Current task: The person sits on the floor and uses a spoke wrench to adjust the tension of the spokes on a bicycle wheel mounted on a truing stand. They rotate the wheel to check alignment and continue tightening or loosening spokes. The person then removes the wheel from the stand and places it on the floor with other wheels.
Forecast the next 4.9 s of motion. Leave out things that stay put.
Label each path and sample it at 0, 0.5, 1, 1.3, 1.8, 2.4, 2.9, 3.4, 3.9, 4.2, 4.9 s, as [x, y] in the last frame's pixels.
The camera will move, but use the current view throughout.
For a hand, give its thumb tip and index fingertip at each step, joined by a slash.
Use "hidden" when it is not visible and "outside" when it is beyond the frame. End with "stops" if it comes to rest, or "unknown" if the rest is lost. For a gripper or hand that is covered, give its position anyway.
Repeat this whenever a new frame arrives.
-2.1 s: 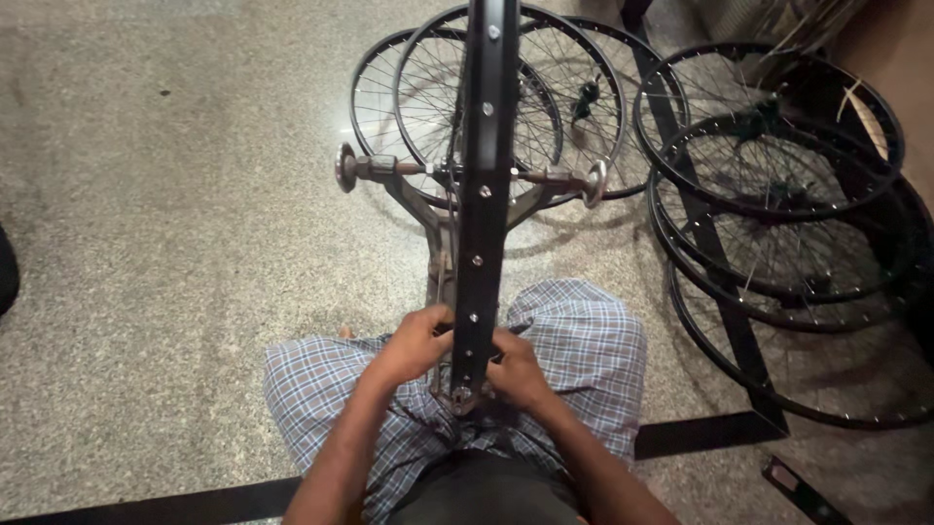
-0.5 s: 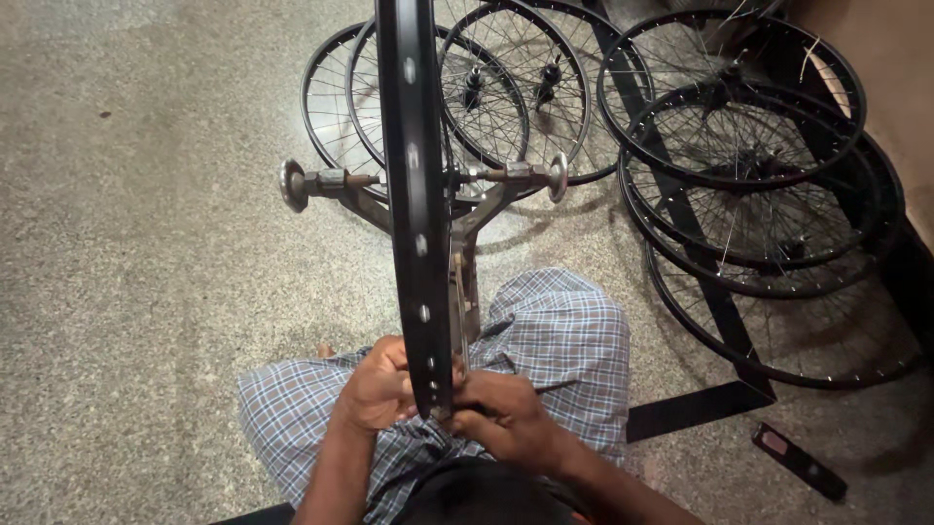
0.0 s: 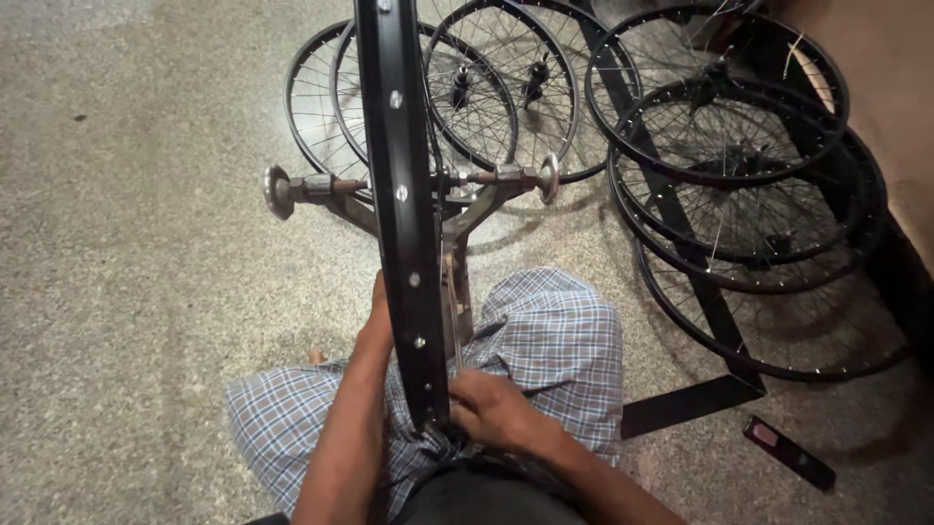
black spoked bicycle wheel: [407, 190] [413, 188] [408, 193] [434, 191] [420, 188] [427, 184] [403, 186] [410, 193] [403, 191] [405, 192] [418, 190]
small round metal spoke wrench: hidden [458, 327] [472, 328] [467, 321] hidden hidden [449, 360] [446, 344] [444, 331] [479, 305] [463, 308]
left hand: [418, 264]/[428, 265] [431, 346]/[433, 336] [428, 297]/[427, 285] [459, 307]/[446, 290] [411, 311]/[414, 293] [432, 340]/[438, 331] [442, 351]/[423, 356] [434, 382]/[436, 362] [424, 328]/[418, 320] [417, 325]/[414, 306] [427, 315]/[411, 282]
right hand: [453, 411]/[441, 391] [448, 338]/[441, 314] [476, 330]/[466, 311] [462, 328]/[451, 305] [429, 319]/[422, 317] [451, 350]/[440, 336] [435, 375]/[438, 368] [454, 428]/[439, 409] [436, 336]/[433, 325] [477, 311]/[475, 287] [454, 306]/[464, 289]

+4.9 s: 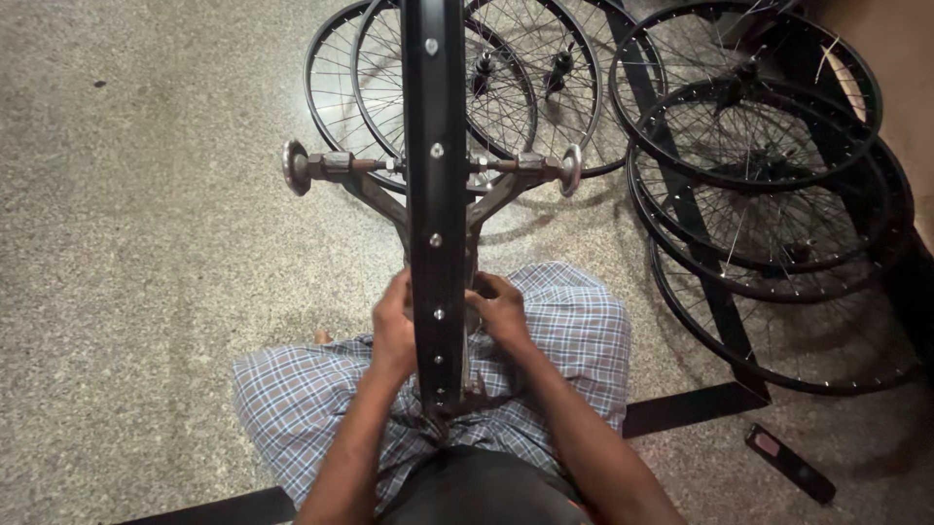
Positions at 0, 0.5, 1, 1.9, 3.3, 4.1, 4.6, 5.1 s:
black spoked bicycle wheel: [436, 175] [444, 174] [431, 172] [422, 174] stops
left hand: [441, 300]/[426, 267] [360, 82]/[358, 22] [384, 346]/[411, 326] [433, 365]/[429, 351] [439, 362]/[437, 346] [448, 375]/[448, 363] [439, 396]/[427, 378] [438, 389]/[438, 377]

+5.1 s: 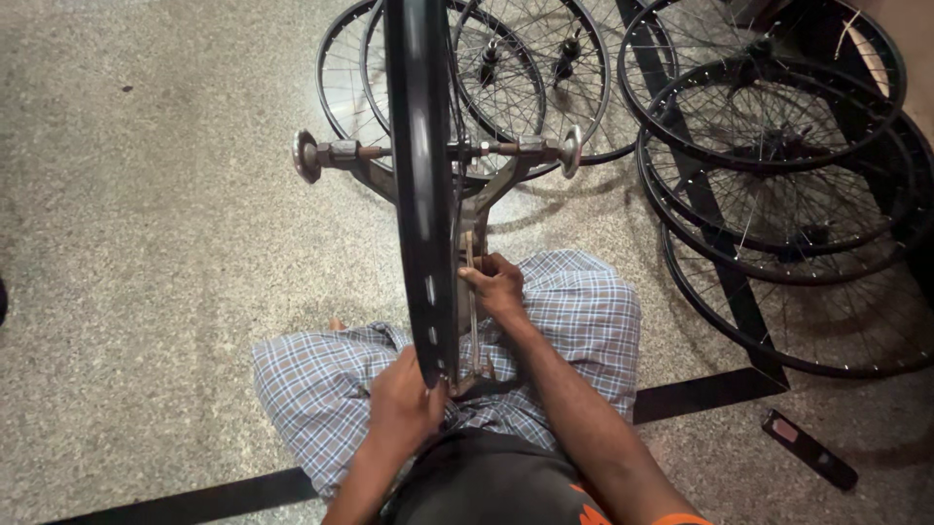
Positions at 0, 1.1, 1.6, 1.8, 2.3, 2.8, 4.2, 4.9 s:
black spoked bicycle wheel: [423, 162] [395, 165] [424, 154] [418, 160] [413, 159] [416, 166] [422, 166] [405, 151]
small round metal spoke wrench: hidden [438, 310] [458, 316] [456, 325] [456, 325] [456, 326] [455, 312] [454, 326]
left hand: [442, 373]/[442, 361] [420, 319]/[424, 308] [454, 324]/[436, 306] [450, 319]/[433, 314] [414, 336]/[441, 335] [449, 326]/[428, 325] [437, 318]/[433, 309] [426, 311]/[441, 311]
right hand: [461, 270]/[472, 270] [442, 308]/[432, 296] [454, 326]/[445, 317] [462, 334]/[456, 317] [448, 379]/[440, 360] [454, 337]/[451, 319] [449, 318]/[443, 310] [457, 336]/[445, 303]

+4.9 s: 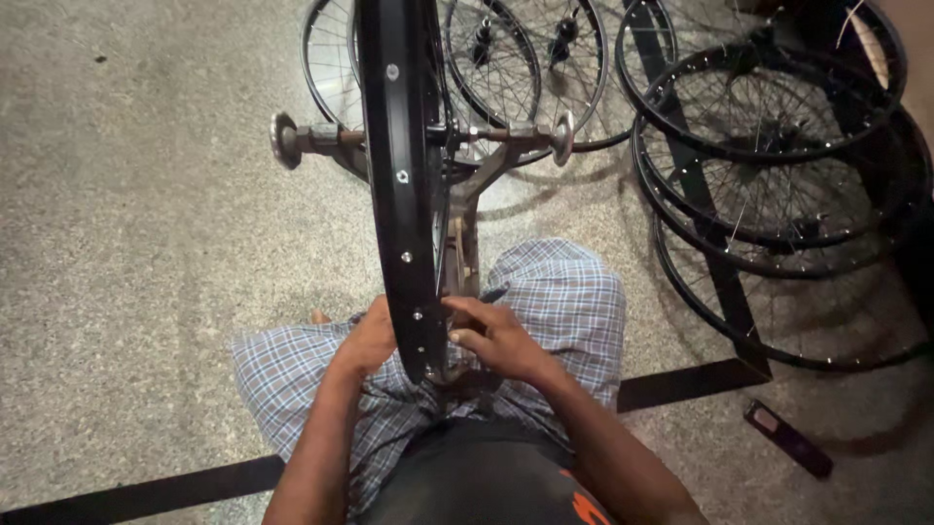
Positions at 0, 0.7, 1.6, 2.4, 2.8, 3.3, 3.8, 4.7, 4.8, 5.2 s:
black spoked bicycle wheel: [406, 149] [414, 159] [412, 155] [382, 143] [444, 144] [467, 157] [378, 150] [406, 146] [411, 136] [423, 133]
small round metal spoke wrench: [454, 327] [458, 358] hidden hidden hidden hidden [446, 293] [447, 293] [448, 288] [459, 296]
left hand: [425, 311]/[440, 311] [426, 328]/[449, 327] [414, 375]/[444, 348] [433, 281]/[437, 276] [430, 312]/[433, 292] [429, 319]/[433, 303] [433, 269]/[428, 249] [436, 301]/[434, 303] [436, 297]/[438, 297] [452, 287]/[438, 289]
right hand: [457, 337]/[444, 303] [456, 359]/[451, 337] [455, 401]/[461, 396] [492, 392]/[499, 383] [453, 304]/[447, 290] [437, 333]/[437, 309] [450, 309]/[445, 297] [441, 302]/[443, 295] [446, 300]/[441, 284] [463, 306]/[453, 289]

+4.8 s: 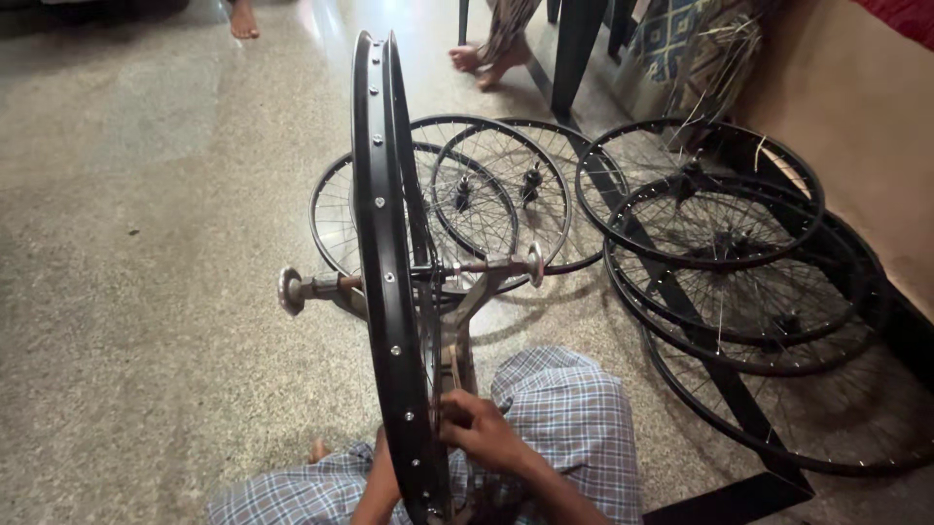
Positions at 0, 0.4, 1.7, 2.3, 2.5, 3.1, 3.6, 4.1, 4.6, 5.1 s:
black spoked bicycle wheel: [398, 277] [409, 274] [388, 275] [427, 285] [400, 280] [410, 276] [401, 280] [402, 283] [387, 286] [378, 286]
small round metal spoke wrench: [444, 419] [455, 425] [437, 426] [474, 411] [444, 420] [450, 419] [448, 432] [445, 446] [439, 439] [484, 384]
left hand: [432, 429]/[434, 429] [447, 417]/[433, 420] [410, 411]/[417, 416] [433, 402]/[444, 401] [431, 409]/[428, 405] [438, 421]/[443, 422] [430, 434]/[437, 436] [430, 442]/[420, 436] [407, 435]/[410, 435] [434, 418]/[429, 411]
right hand: [443, 432]/[436, 416] [460, 436]/[449, 418] [438, 435]/[436, 424] [477, 409]/[468, 387] [441, 427]/[425, 408] [451, 422]/[441, 416] [454, 475]/[437, 436] [447, 457]/[446, 440] [438, 445]/[438, 438] [486, 385]/[483, 366]

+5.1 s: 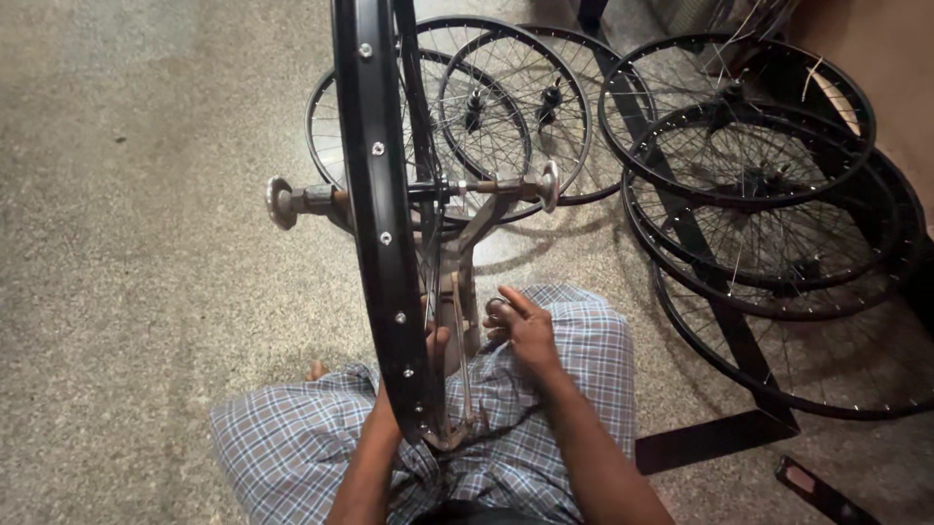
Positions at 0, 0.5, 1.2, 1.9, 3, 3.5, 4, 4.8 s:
black spoked bicycle wheel: [390, 201] [398, 201] [406, 205] stops
left hand: [446, 337]/[441, 330] [352, 280]/[355, 265] [353, 418]/[398, 359] [396, 386]/[403, 383] [435, 401]/[434, 385] stops
right hand: [500, 309]/[497, 290] [452, 316]/[463, 300] stops

